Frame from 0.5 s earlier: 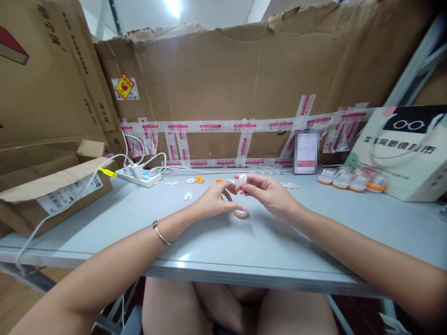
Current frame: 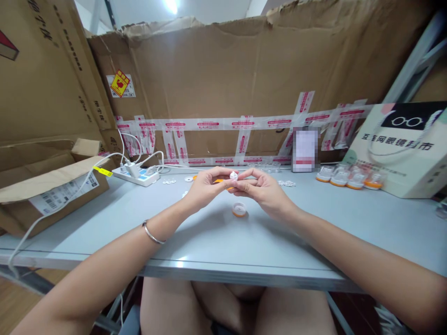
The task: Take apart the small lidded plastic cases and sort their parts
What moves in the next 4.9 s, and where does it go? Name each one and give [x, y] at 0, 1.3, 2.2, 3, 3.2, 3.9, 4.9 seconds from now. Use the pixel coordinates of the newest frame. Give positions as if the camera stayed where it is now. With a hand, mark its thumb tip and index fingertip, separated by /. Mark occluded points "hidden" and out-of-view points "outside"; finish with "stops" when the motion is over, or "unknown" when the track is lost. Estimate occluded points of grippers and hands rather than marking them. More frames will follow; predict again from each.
white perforated lens basket holder: [234, 176] [235, 186] [219, 169] [223, 174] [224, 175] [234, 176] [238, 185]
left hand: [238, 183]/[239, 176] [232, 188]/[233, 189] [221, 172]/[223, 170] [226, 176]/[226, 173] [227, 177]/[227, 172] [234, 178]/[232, 174] [236, 186]/[237, 189]
right hand: [236, 182]/[240, 182] [234, 185]/[230, 188] [283, 177]/[282, 178] [266, 181]/[269, 181] [259, 182]/[262, 181] [238, 177]/[234, 176] [238, 183]/[234, 186]

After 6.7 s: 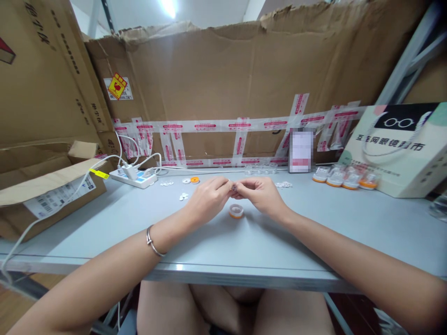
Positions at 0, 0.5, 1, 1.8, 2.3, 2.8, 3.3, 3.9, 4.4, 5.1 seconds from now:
white perforated lens basket holder: [233, 188] [234, 187] [251, 169] [248, 175] hidden hidden hidden hidden hidden hidden
small white basket flap: hidden hidden [222, 176] [219, 173] [231, 183] [286, 181] hidden hidden hidden hidden
white round inner cup: [236, 209] [236, 209] [236, 209] [236, 209] [236, 209] [236, 209] [235, 209] [235, 208] [214, 185] [219, 188]
left hand: [231, 190]/[233, 189] [231, 191]/[233, 189] [224, 180]/[226, 175] [221, 179]/[221, 174] [235, 193]/[234, 180] [231, 189]/[231, 181] [236, 218]/[230, 205] [235, 218]/[233, 209] [215, 191]/[213, 186] [219, 188]/[220, 184]
right hand: [233, 186]/[228, 189] [232, 185]/[231, 189] [251, 167]/[251, 169] [245, 176]/[248, 179] [233, 180]/[234, 184] [285, 181]/[291, 184] [278, 177]/[286, 179] [236, 220]/[235, 210] stops

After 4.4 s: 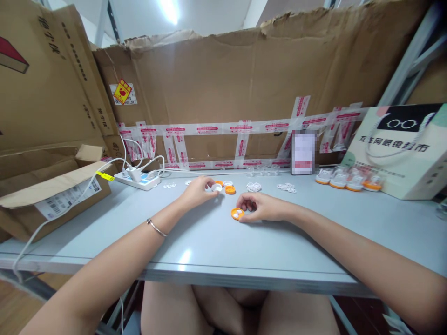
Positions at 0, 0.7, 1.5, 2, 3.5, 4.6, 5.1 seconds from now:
left hand: [219, 192]/[216, 188] [222, 190]/[223, 186] [235, 215]/[228, 215] [233, 215]/[227, 216] [234, 209]/[236, 209] [236, 214]/[232, 215] [214, 193]/[217, 193]

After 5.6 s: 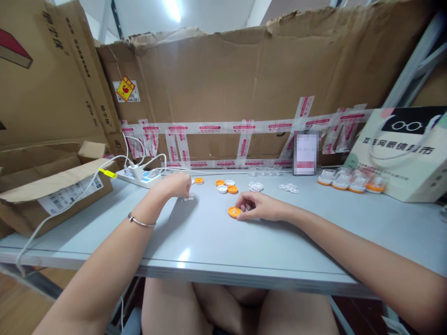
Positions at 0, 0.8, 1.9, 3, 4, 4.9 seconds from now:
orange round cap: [235, 212] [236, 212] [236, 213] [235, 212] [221, 183] [199, 179]
left hand: [186, 196]/[186, 196] [236, 210]/[231, 209] [238, 210]/[229, 211] [165, 191]/[165, 194] [217, 184]/[218, 186] [204, 179]/[205, 181]
right hand: [237, 220]/[238, 210] [237, 219]/[237, 211] [237, 218]/[238, 211] [237, 218]/[237, 210] [237, 198]/[233, 192] [238, 197]/[238, 197]

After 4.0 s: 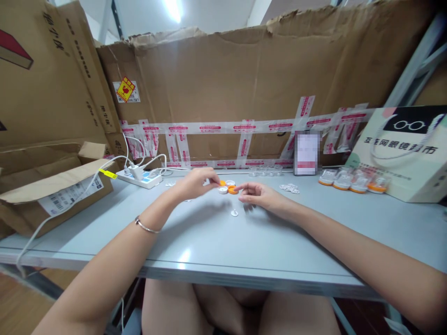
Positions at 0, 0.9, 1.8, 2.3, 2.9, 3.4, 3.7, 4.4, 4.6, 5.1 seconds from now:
orange round cap: [221, 183] [199, 180] [192, 180] stops
small white gear disc: [234, 213] [234, 213] [173, 171] [167, 184] hidden hidden hidden hidden hidden hidden
orange case base with white cup: [326, 181] [326, 181] [326, 181] [326, 181] [326, 181] [322, 183] [309, 201] [234, 213] [233, 211] [237, 205]
clear plastic case cover: [328, 174] [328, 174] [328, 174] hidden hidden [323, 175] [308, 191] [235, 201] [234, 200] [238, 196]
left hand: [217, 184]/[218, 186] [204, 180]/[205, 181] [171, 175]/[176, 176] [162, 186]/[168, 186] [170, 179]/[173, 180] [172, 193]/[174, 192] [168, 195]/[171, 194] [174, 181]/[173, 182] [210, 198]/[206, 192] [244, 213]/[232, 206]
right hand: [238, 199]/[234, 192] [239, 198]/[238, 198] [247, 190]/[247, 192] [291, 154]/[290, 156] [323, 169]/[334, 164] [319, 177]/[322, 173] [303, 193]/[304, 191] [235, 211]/[234, 204] [231, 211]/[233, 203] [227, 205]/[236, 196]

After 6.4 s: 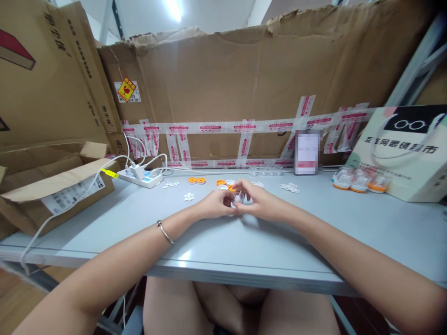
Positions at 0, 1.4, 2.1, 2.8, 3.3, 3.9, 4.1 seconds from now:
white perforated lens basket holder: hidden [237, 198] [241, 177] [246, 175] [239, 177] [241, 185] [241, 187]
left hand: [242, 215]/[237, 209] [242, 216]/[237, 208] [240, 216]/[235, 209] [234, 175]/[241, 175] [240, 185]/[242, 177] [239, 187]/[241, 186] [240, 189]/[241, 189]
right hand: [235, 206]/[232, 194] [237, 198]/[241, 194] [237, 188]/[234, 191] [247, 176]/[251, 165] [247, 176]/[242, 179] [244, 185]/[234, 180] [243, 187]/[234, 184]

